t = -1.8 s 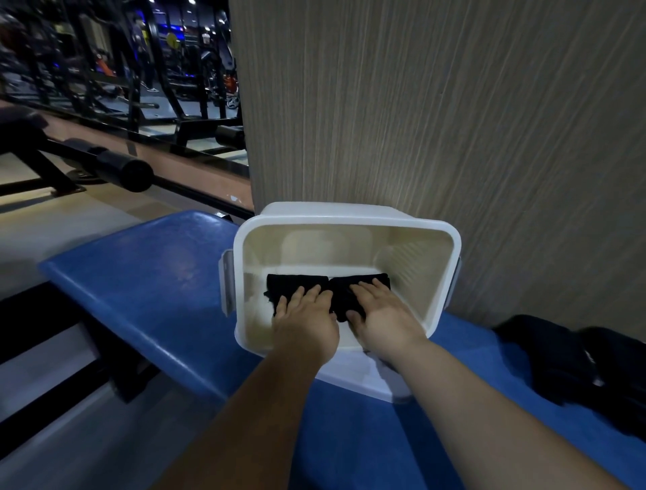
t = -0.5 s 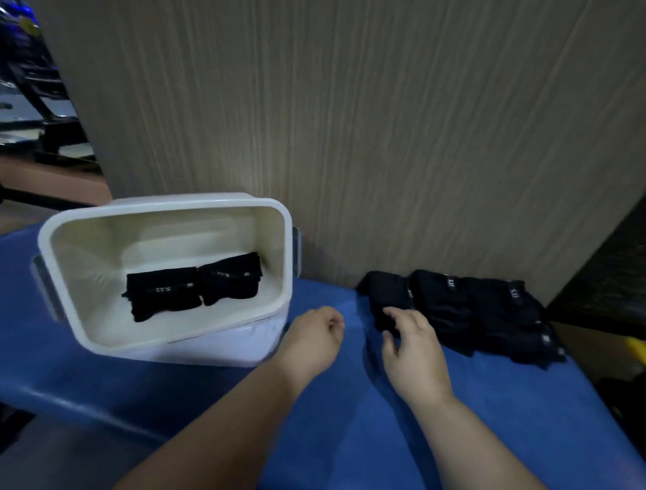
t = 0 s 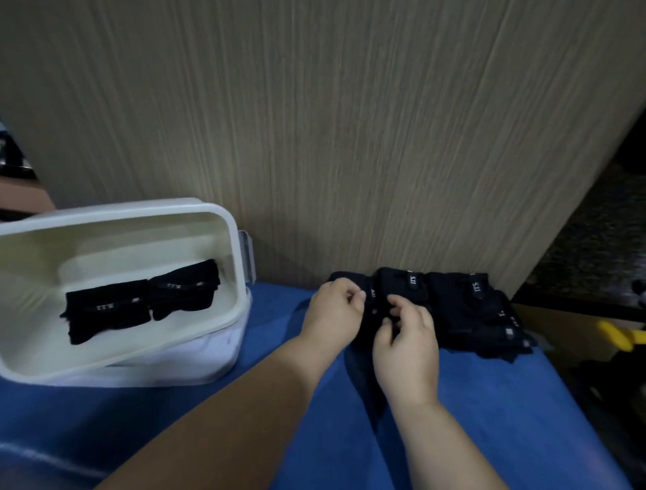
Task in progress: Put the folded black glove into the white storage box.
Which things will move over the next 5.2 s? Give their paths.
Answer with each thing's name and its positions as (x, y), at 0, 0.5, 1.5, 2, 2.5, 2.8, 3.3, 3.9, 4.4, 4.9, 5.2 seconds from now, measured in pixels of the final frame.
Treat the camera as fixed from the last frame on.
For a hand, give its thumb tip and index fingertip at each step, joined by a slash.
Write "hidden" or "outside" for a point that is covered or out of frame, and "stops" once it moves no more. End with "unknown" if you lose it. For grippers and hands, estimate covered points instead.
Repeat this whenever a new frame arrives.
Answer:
folded black glove: (402, 286) (402, 286) (414, 266) (378, 262) (283, 317) (210, 321) (122, 283) (99, 278) (97, 283) stops
left hand: (359, 288)/(359, 292) (403, 288)/(379, 286) (413, 273)/(405, 279) (367, 269)/(371, 264) (259, 308)/(261, 302) (183, 299)/(181, 294) (98, 282)/(67, 260) (93, 294)/(41, 266) (85, 299)/(75, 267) (81, 295)/(76, 271) (89, 301)/(89, 270)
right hand: (388, 321)/(388, 294) (411, 321)/(418, 290) (432, 297)/(432, 277) (417, 269)/(422, 269) (283, 278)/(292, 288) (205, 305)/(211, 302) (117, 269)/(152, 253) (106, 274)/(127, 254) (104, 288)/(115, 265) (105, 304)/(115, 274) (104, 307)/(114, 276)

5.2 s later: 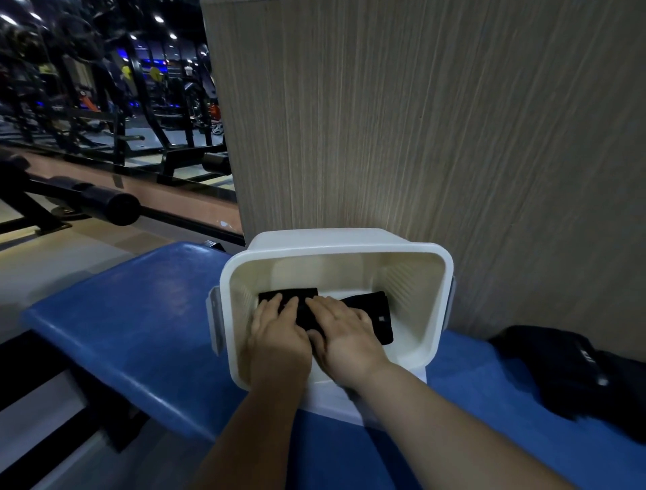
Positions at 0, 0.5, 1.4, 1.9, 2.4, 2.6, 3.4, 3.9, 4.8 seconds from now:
folded black glove: (548, 356) (548, 356) (548, 356) (559, 355) (564, 344) (570, 349) (451, 371) (376, 327) (356, 301)
left hand: (290, 318)/(287, 287) (292, 315)/(285, 285) (486, 387)/(494, 394) (553, 352)/(548, 383) (579, 351)/(550, 346) (572, 354)/(563, 350) (440, 355)/(447, 343) (359, 299)/(349, 302) (322, 315)/(317, 279)
right hand: (311, 329)/(306, 296) (313, 322)/(308, 291) (574, 410)/(561, 380) (599, 414)/(604, 375) (621, 409)/(616, 381) outside/(638, 384) (486, 363)/(460, 357) (391, 318)/(387, 320) (366, 292)/(370, 299)

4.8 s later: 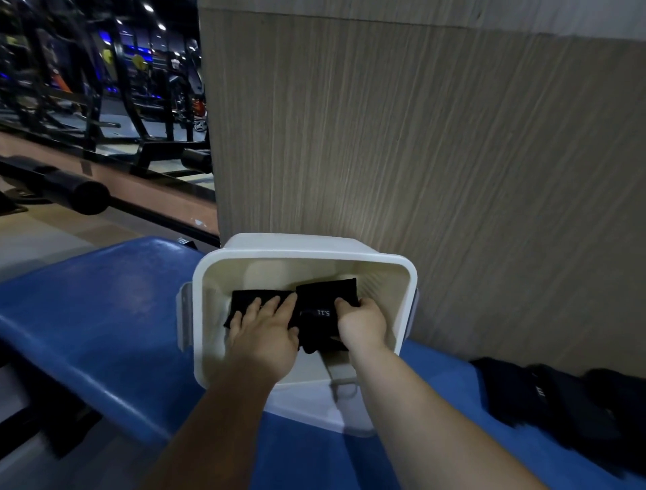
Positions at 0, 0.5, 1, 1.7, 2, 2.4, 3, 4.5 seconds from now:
folded black glove: (511, 391) (511, 391) (511, 391) (511, 391) (511, 391) (511, 391) (511, 391) (471, 414)
left hand: (292, 318)/(290, 283) (298, 322)/(302, 289) (291, 322)/(286, 286) (292, 321)/(288, 289) (295, 312)/(293, 286) (345, 332)/(346, 311) (480, 412)/(472, 402) (458, 405)/(457, 406)
right hand: (336, 298)/(339, 305) (327, 294)/(352, 280) (314, 307)/(314, 286) (314, 316)/(314, 295) (321, 311)/(321, 284) (381, 365)/(365, 339) (528, 441)/(526, 397) (505, 407)/(505, 384)

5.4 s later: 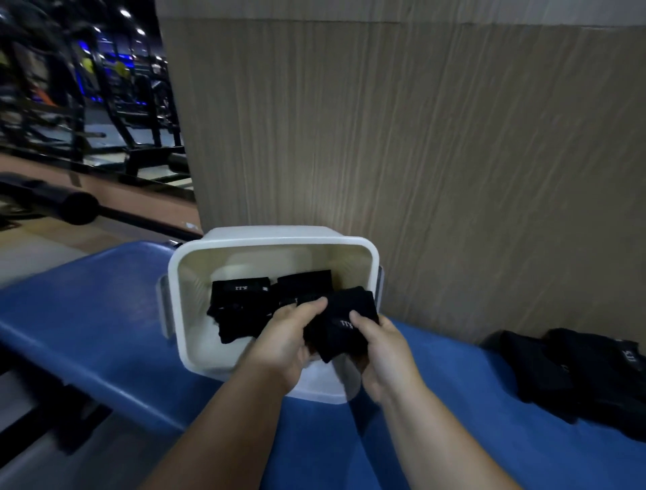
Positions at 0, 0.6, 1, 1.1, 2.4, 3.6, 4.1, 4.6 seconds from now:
folded black glove: (339, 322) (264, 291) (246, 281) (244, 282) (240, 285) (234, 281) stops
folded black glove: (600, 358) (600, 358) (600, 358) (600, 358) (600, 358) (600, 358) (600, 358) (583, 357)
left hand: (326, 305)/(333, 305) (240, 276)/(238, 267) (233, 281)/(214, 266) (235, 287)/(209, 270) (238, 294)/(226, 266) (473, 387)/(470, 384) (593, 378)/(572, 362) (605, 363)/(556, 351)
right hand: (348, 313)/(345, 308) (272, 271)/(280, 286) (256, 265)/(264, 284) (253, 266)/(265, 282) (250, 299)/(250, 268) (542, 408)/(536, 386) (635, 395)/outside (628, 396)/(631, 373)

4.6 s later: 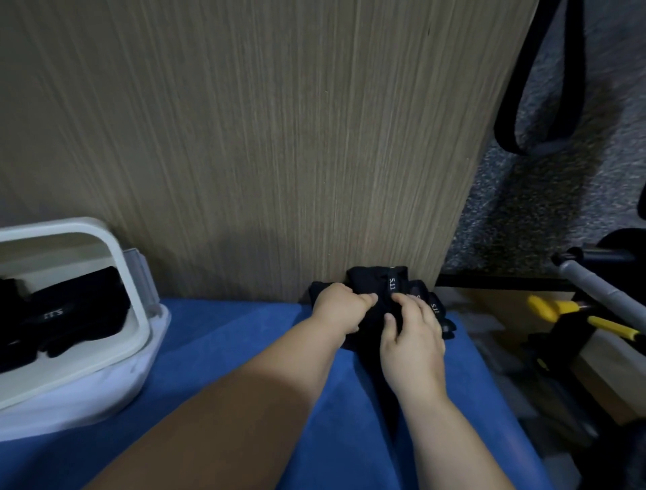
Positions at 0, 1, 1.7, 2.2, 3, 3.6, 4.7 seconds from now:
folded black glove: (376, 288) (303, 316) (82, 344) (12, 306) (49, 297) (52, 286) (52, 286)
left hand: (377, 291)/(353, 289) (288, 313)/(284, 312) (60, 337)/(70, 329) outside outside outside (182, 343)/(200, 337)
right hand: (389, 315)/(395, 293) (314, 315)/(303, 295) (77, 347)/(88, 339) (40, 295)/(39, 292) (50, 279)/(94, 262) (29, 302)/(46, 277) (242, 333)/(246, 326)

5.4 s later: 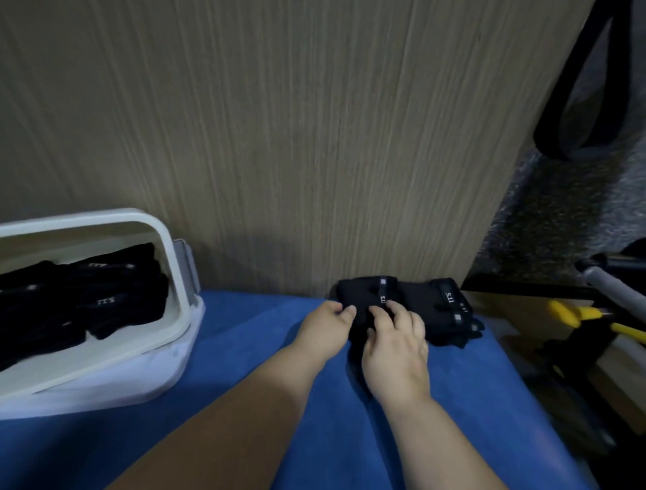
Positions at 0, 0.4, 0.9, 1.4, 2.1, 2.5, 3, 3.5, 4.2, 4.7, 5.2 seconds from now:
folded black glove: (367, 296) (373, 288) (311, 335) (211, 343) (70, 290) (33, 276) (11, 283) outside (1, 279) stops
left hand: (352, 304)/(344, 306) (360, 295)/(365, 298) (288, 317)/(302, 316) (171, 310)/(191, 322) outside outside outside outside outside outside (269, 333)/(272, 328)
right hand: (372, 327)/(374, 302) (387, 320)/(382, 297) (325, 307)/(340, 280) (210, 335)/(210, 331) (65, 266)/(63, 267) (8, 245)/(40, 241) (5, 252)/(51, 250) outside outside (71, 293)/(75, 281) (339, 343)/(332, 325)

